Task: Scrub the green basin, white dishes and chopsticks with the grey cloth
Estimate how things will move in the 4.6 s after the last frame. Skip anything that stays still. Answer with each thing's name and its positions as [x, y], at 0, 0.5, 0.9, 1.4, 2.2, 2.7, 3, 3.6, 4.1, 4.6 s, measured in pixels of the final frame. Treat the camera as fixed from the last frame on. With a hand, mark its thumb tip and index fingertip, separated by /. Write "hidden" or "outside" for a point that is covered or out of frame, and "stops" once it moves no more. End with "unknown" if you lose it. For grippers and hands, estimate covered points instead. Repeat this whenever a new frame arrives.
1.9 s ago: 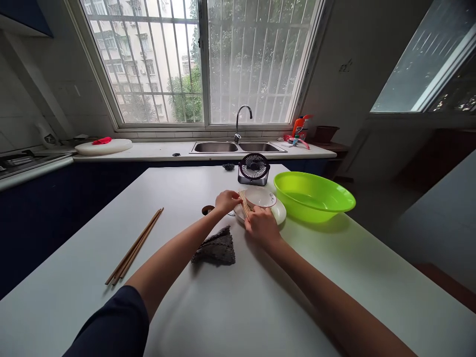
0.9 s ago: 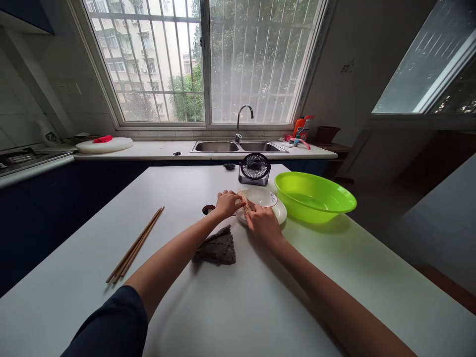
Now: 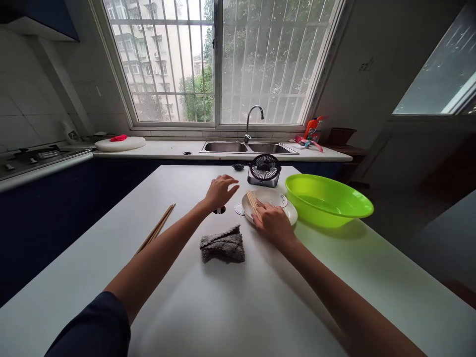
pair of wooden chopsticks: [155, 230] [155, 230] [155, 230] [155, 230] [136, 238] [126, 237] [115, 242] stops
left hand: [238, 187]/[241, 185] [176, 184]/[177, 184] [158, 214]/[158, 213] [159, 227]/[158, 222] [155, 225]/[155, 218] [160, 218]/[159, 217] [164, 224]/[164, 224] [168, 223]/[165, 225] [171, 224]/[167, 223] [176, 224]/[171, 219]
right hand: [254, 214]/[258, 214] [254, 209]/[255, 215] [226, 215]/[224, 218] [164, 249]/[159, 249] [149, 264]/[139, 257] [151, 264]/[143, 258] [154, 266]/[143, 261] [154, 266]/[145, 265] [145, 271]/[139, 264] [147, 271]/[144, 265]

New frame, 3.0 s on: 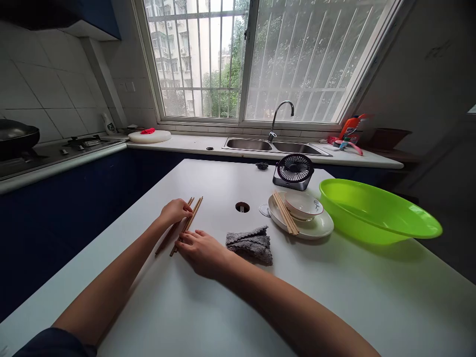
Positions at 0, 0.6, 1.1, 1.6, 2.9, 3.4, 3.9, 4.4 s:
pair of wooden chopsticks: [188, 224] [188, 225] [190, 222] [191, 222] [205, 195] [231, 194] [268, 204] [280, 208]
left hand: [191, 215]/[192, 215] [196, 215]/[192, 217] [198, 216]/[195, 215] [203, 218]/[198, 212] [210, 189]/[205, 188] [234, 185]/[227, 185] [268, 194]/[259, 190] [278, 198]/[273, 197]
right hand: [185, 255]/[175, 248] [185, 255]/[177, 253] [178, 259]/[172, 251] [180, 259]/[176, 253] [209, 220]/[212, 215] [241, 218]/[240, 217] [275, 222]/[277, 228] [286, 224]/[287, 228]

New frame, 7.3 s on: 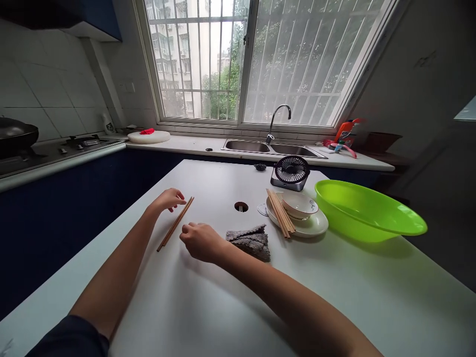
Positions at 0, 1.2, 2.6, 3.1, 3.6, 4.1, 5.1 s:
pair of wooden chopsticks: [176, 223] [178, 225] [177, 224] [177, 223] [187, 211] [199, 191] [259, 199]
left hand: [191, 204]/[185, 202] [192, 212]/[188, 205] [188, 212]/[188, 209] [189, 210]/[187, 206] [196, 193]/[192, 190] [199, 181]/[195, 179] [253, 182]/[249, 183]
right hand: [190, 241]/[186, 246] [174, 255]/[162, 248] [174, 254]/[163, 249] [176, 250]/[166, 243] [187, 223]/[184, 220] [201, 213]/[201, 203] [272, 216]/[268, 215]

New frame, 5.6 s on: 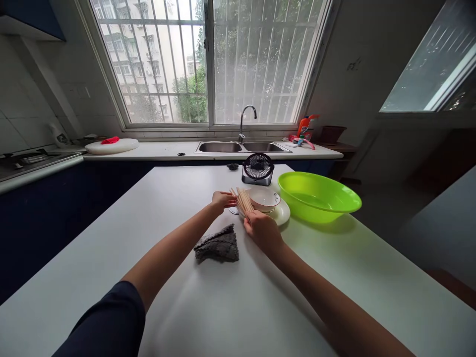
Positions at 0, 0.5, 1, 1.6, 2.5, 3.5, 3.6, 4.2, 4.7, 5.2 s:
pair of wooden chopsticks: [239, 204] [243, 206] [244, 207] [246, 212] [247, 212] [248, 211] [248, 211] [235, 210] stops
grey cloth: [218, 246] [218, 246] [218, 246] [218, 246] [218, 246] [218, 246] [218, 246] [218, 246] [218, 249] [209, 241]
right hand: [248, 219]/[246, 220] [248, 221]/[247, 221] [242, 221]/[244, 215] [255, 212]/[254, 216] [268, 207]/[268, 209] [260, 212]/[261, 217] [260, 212]/[259, 215] [223, 248]/[217, 232] [214, 237]/[207, 239] [215, 230]/[213, 224]

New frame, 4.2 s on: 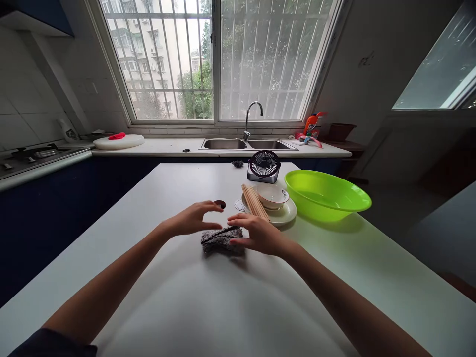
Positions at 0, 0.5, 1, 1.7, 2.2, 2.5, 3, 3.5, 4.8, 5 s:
grey cloth: [223, 241] [224, 244] [215, 235] [220, 240] [204, 245] [198, 245] [201, 248] [207, 250] stops
left hand: [222, 226]/[226, 212] [205, 241]/[211, 235] [202, 218]/[202, 224] [211, 251]/[217, 237] [187, 217]/[180, 209] [167, 233]/[169, 220] [181, 226]/[184, 213] [186, 232]/[183, 234] [185, 229]/[186, 232] [182, 228]/[186, 231]
right hand: [230, 242]/[224, 226] [222, 231]/[214, 233] [223, 224]/[221, 219] [225, 215]/[225, 214] [218, 241]/[219, 229] [222, 241]/[218, 243] [226, 239]/[220, 243] [233, 229]/[224, 232] [224, 235]/[219, 238] [226, 235]/[221, 236]

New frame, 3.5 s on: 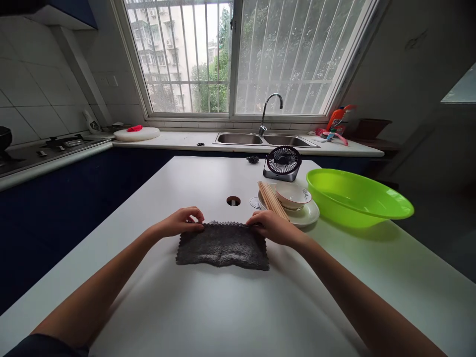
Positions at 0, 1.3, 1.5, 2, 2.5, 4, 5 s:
grey cloth: [223, 245] [222, 244] [222, 242] [223, 241] [224, 240] [222, 229] [226, 237]
left hand: [205, 226]/[201, 227] [203, 223]/[204, 226] [200, 221]/[203, 225] [202, 226]/[204, 229] [204, 226]/[205, 219] [216, 237]/[217, 217] [207, 228]/[212, 229]
right hand: [253, 227]/[243, 230] [243, 233]/[237, 235] [244, 233]/[238, 233] [244, 230]/[239, 224] [248, 232]/[241, 221] [228, 236]/[228, 219] [246, 226]/[243, 228]

